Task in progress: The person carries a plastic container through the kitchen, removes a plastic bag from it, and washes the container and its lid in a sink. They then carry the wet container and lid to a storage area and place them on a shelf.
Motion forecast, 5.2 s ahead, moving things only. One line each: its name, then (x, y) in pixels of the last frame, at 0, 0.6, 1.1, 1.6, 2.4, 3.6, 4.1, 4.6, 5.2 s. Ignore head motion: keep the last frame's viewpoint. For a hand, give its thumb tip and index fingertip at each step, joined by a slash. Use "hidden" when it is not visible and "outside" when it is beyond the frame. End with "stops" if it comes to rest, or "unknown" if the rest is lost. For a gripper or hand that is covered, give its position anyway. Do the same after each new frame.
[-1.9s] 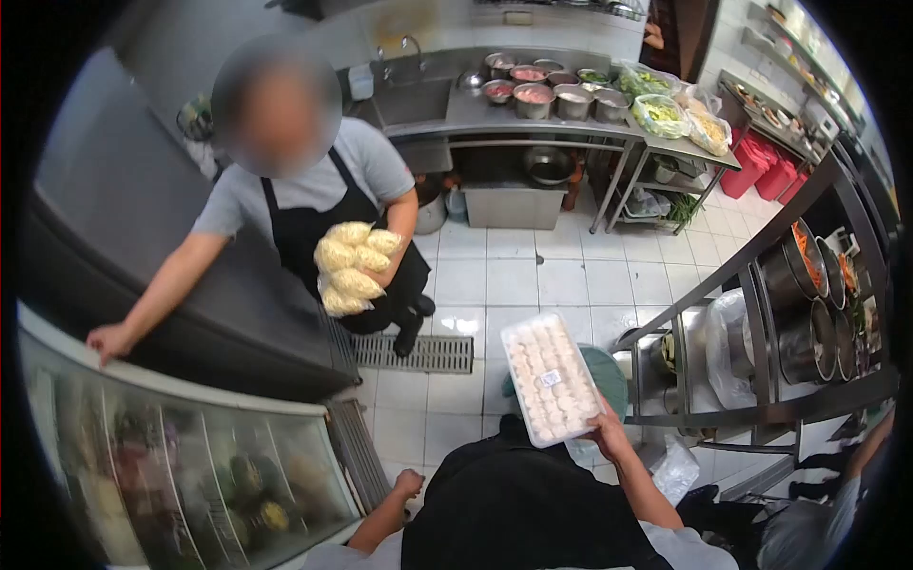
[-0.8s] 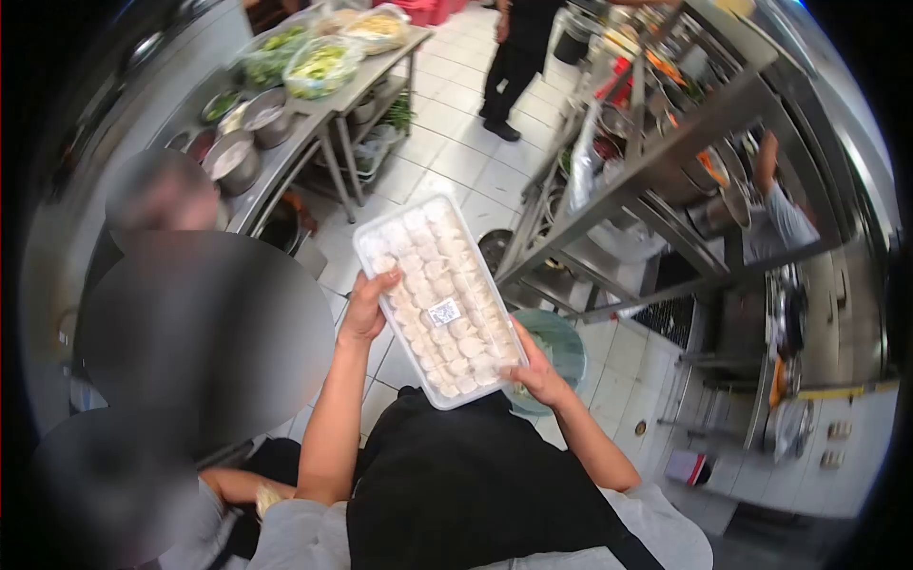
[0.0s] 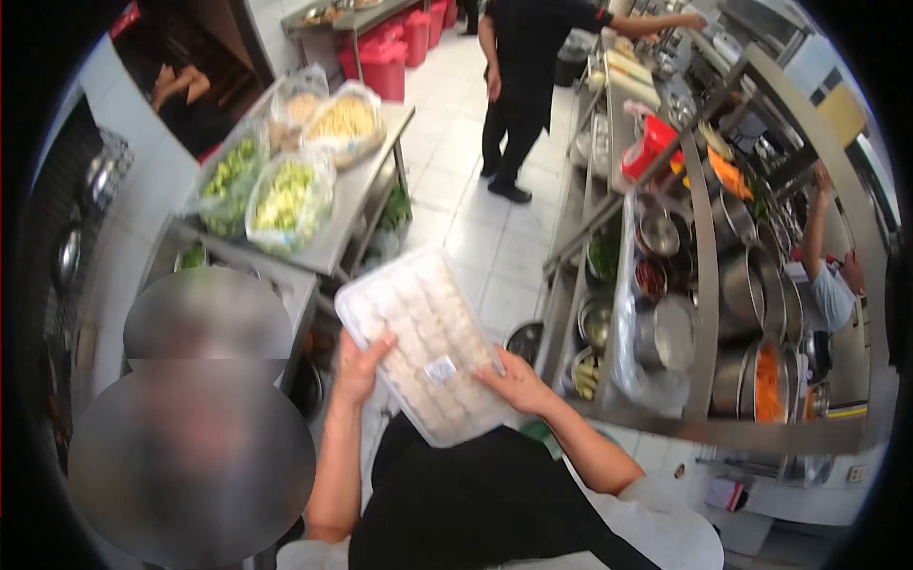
clear lidded container full of dumplings: (428, 349) (488, 153) (458, 66) (451, 47) (447, 14) outside outside (564, 3) (591, 10)
left hand: (392, 334)/(384, 300) (462, 126)/(471, 130) (428, 56)/(435, 64) (426, 40)/(433, 48) (436, 5)/(440, 13) outside outside outside (613, 8)/(614, 12)
right hand: (477, 368)/(471, 346) (512, 182)/(514, 181) (481, 64)/(478, 70) (468, 44)/(470, 47) (460, 18)/(463, 17) outside/(504, 3) outside/(526, 2) (553, 1)/(558, 4) (580, 4)/(583, 10)

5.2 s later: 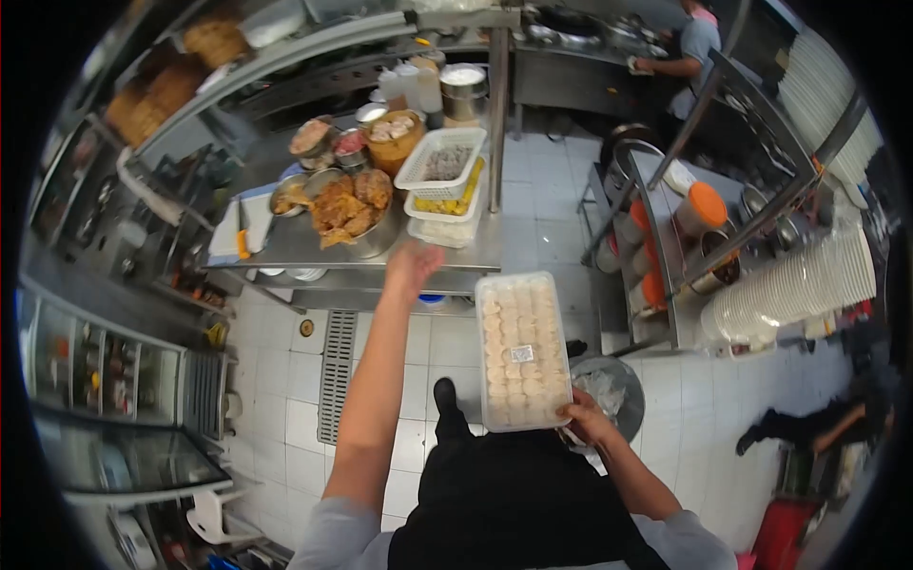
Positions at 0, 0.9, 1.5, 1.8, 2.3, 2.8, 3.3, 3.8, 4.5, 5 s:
clear lidded container full of dumplings: (522, 352) (482, 293) (487, 298) (468, 322) (476, 326) (502, 336) (484, 316) (427, 284) (437, 215) (296, 214)
white shrimp basket stacked on a tray of yellow food: (444, 171) (443, 179) (468, 237) (483, 258) (489, 266) (509, 271) (481, 250) (433, 225) (450, 157) (299, 164)
clear plastic container with flour residue: (442, 231) (442, 231) (442, 231) (442, 231) (441, 195) (423, 243) (374, 328) (340, 342) (282, 361) (204, 323)
clear plastic lid with label: hidden hidden (444, 187) (444, 187) (437, 189) (417, 236) (368, 321) (332, 335) (272, 356) (187, 316)
left hand: (416, 235)/(423, 236) (416, 220)/(418, 214) (434, 284)/(439, 273) (450, 302)/(458, 296) (419, 228)/(427, 244) (408, 289)/(413, 289) (365, 389)/(367, 384) (332, 400)/(335, 392) (291, 417)/(294, 412) (240, 387)/(242, 382)
right hand: (561, 409)/(548, 386) (499, 366)/(499, 344) (504, 333)/(504, 314) (509, 325)/(509, 310) (514, 323)/(507, 316) (536, 321)/(521, 323) (515, 305)/(508, 300) (467, 286)/(464, 275) (482, 217)/(481, 215) (223, 272)/(223, 263)

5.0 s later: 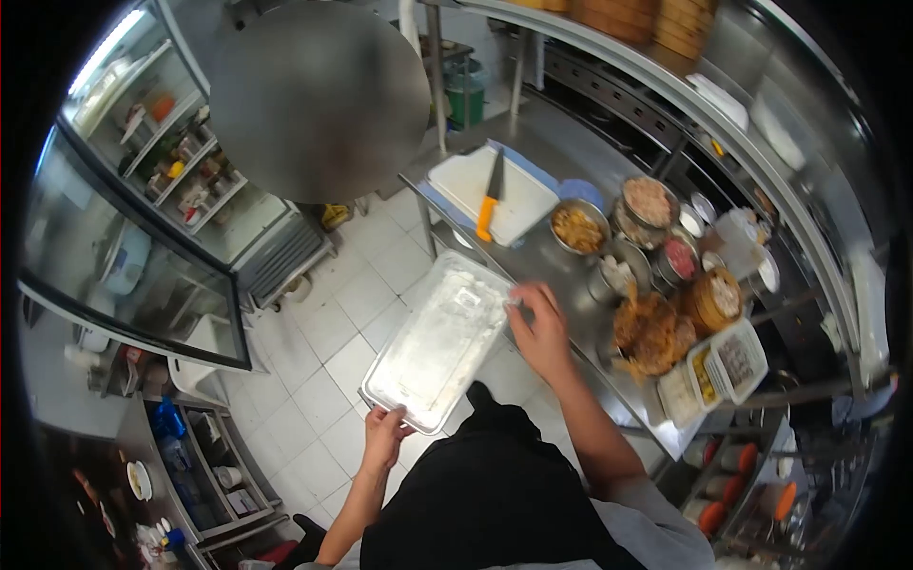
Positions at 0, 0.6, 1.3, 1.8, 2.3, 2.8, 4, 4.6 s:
clear plastic container with flour residue: (439, 343) (285, 354) (161, 454) (142, 450) (125, 441) (128, 445) (123, 456) (174, 411)
clear plastic lid with label: (439, 341) (297, 348) (165, 450) (140, 449) (136, 432) (141, 433) (136, 448) (188, 408)
left hand: (402, 405)/(406, 399) (227, 351)/(249, 327) (150, 446)/(160, 428) (137, 538)/(140, 539) outside unknown
right hand: (512, 302)/(520, 290) (262, 287)/(263, 280) (151, 435)/(146, 433) (133, 449)/(132, 446) (121, 409)/(118, 405) (123, 408)/(121, 405) (122, 426)/(116, 417) (169, 362)/(170, 333)

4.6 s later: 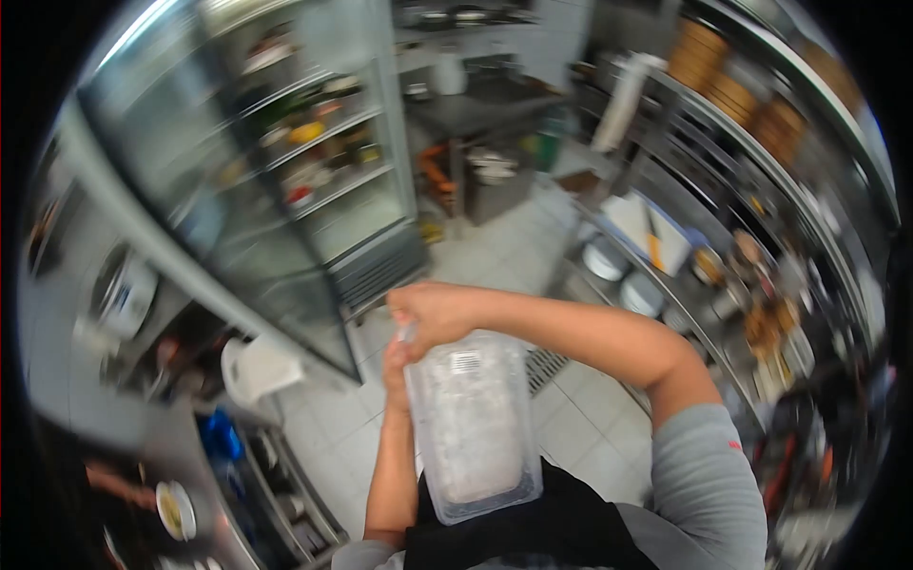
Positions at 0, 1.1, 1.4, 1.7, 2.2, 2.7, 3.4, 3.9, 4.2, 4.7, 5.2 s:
clear plastic container with flour residue: (472, 423) (599, 240) (616, 218) (626, 216) (631, 215) (640, 214) stops
clear plastic lid with label: (472, 419) (723, 290) (696, 347) (689, 304) (686, 248) (674, 231) stops
clear plastic bag: hidden hidden hidden hidden hidden (634, 162) (738, 280) (780, 323) (799, 332) (813, 343) (813, 340)
small white dumpling pieces: hidden (575, 291) (605, 267) (615, 261) hidden hidden hidden hidden hidden hidden hidden
left hand: (408, 342)/(429, 313) (568, 191)/(579, 195) (575, 180)/(581, 181) (590, 176)/(593, 180) (609, 179)/(606, 187) (631, 146)/(633, 147) (731, 265)/(734, 269) (777, 292)/(774, 292) (797, 301)/(794, 301) (821, 334)/(821, 329) (794, 360)/(797, 355)
right hand: (413, 356)/(407, 315) (778, 328)/(783, 319) (711, 397)/(714, 396) (697, 347)/(699, 349) (699, 293)/(701, 295) (682, 268)/(688, 269) (742, 292)/(739, 295) (782, 358)/(778, 357) (800, 370)/(797, 371) (806, 368)/(804, 376) (810, 362)/(819, 362)

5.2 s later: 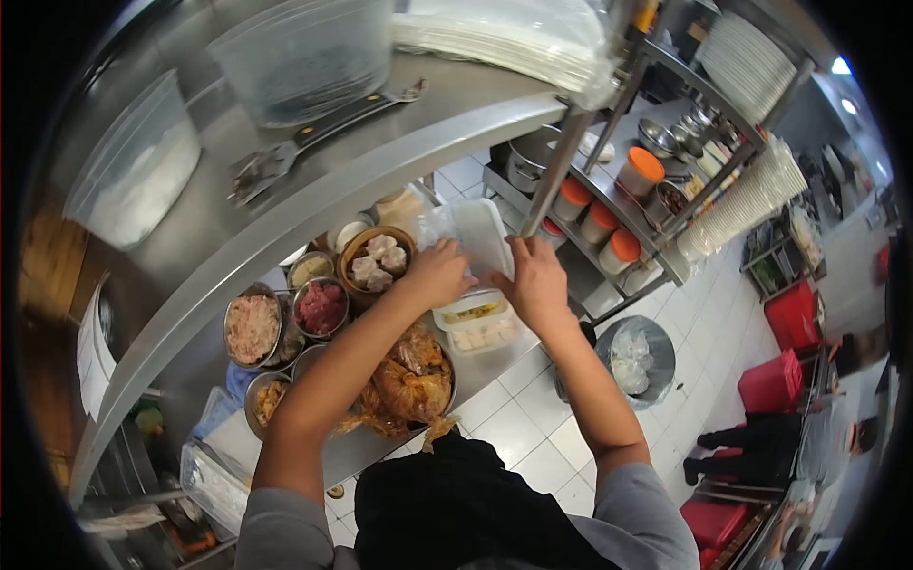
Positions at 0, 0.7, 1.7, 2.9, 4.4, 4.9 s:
clear plastic container with flour residue: (217, 484) (217, 484) (222, 493) (223, 495) stops
clear plastic bag: (456, 239) (460, 245) (456, 261) stops
small white dumpling pieces: hidden hidden hidden (219, 514) (385, 320) hidden
left hand: (471, 278)/(463, 257) (467, 284)/(459, 242) (250, 531)/(240, 523) (215, 523)/(211, 518) (223, 538)/(217, 543) (239, 531)/(242, 531)
right hand: (498, 266)/(511, 236) (485, 272)/(476, 250) (253, 523)/(250, 519) (230, 509)/(225, 502) (401, 332)/(387, 302) (285, 468)/(295, 459)

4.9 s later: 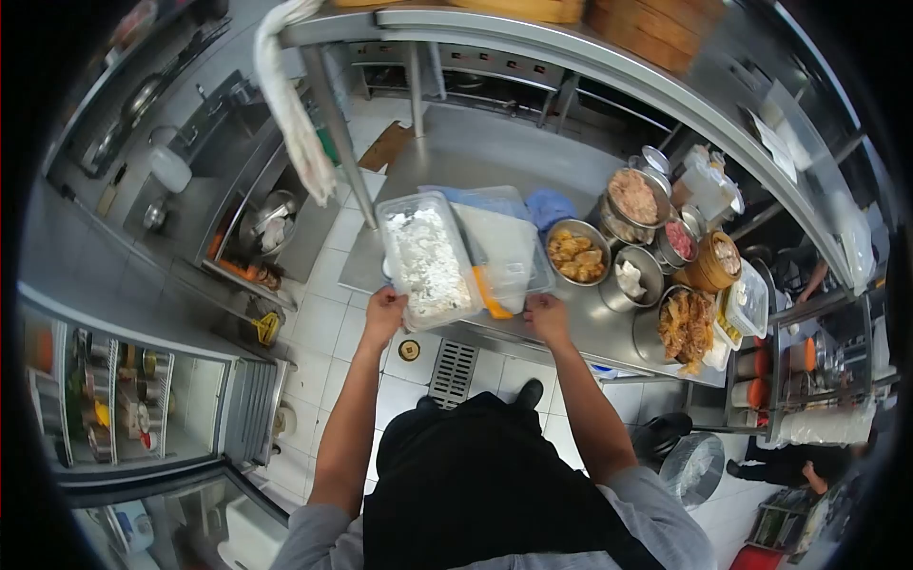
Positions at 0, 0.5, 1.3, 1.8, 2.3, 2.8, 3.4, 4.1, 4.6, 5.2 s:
clear plastic container with flour residue: (428, 261) (350, 337) (260, 220) (239, 197) (208, 161) (222, 139) (233, 122) (222, 126) (238, 144) (206, 154)
clear plastic lid with label: (502, 245) (503, 256) (324, 254) (241, 197) (209, 161) (221, 136) (233, 120) (224, 126) (239, 140) (248, 143)
left hand: (406, 293)/(405, 296) (318, 378)/(311, 384) (244, 263)/(250, 253) (230, 231)/(233, 222) (199, 183)/(199, 175) (216, 158)/(215, 154) (232, 135)/(229, 132) (217, 144)/(209, 138) (229, 149)/(226, 156) (198, 172)/(197, 172)
right hand: (523, 295)/(531, 297) (543, 273)/(537, 276) (351, 263)/(358, 258) (271, 206)/(273, 202) (250, 140)/(252, 141) (220, 105)/(216, 100) (231, 111)/(225, 113) (222, 119)/(217, 119) (253, 134)/(249, 134) (259, 131)/(260, 133)

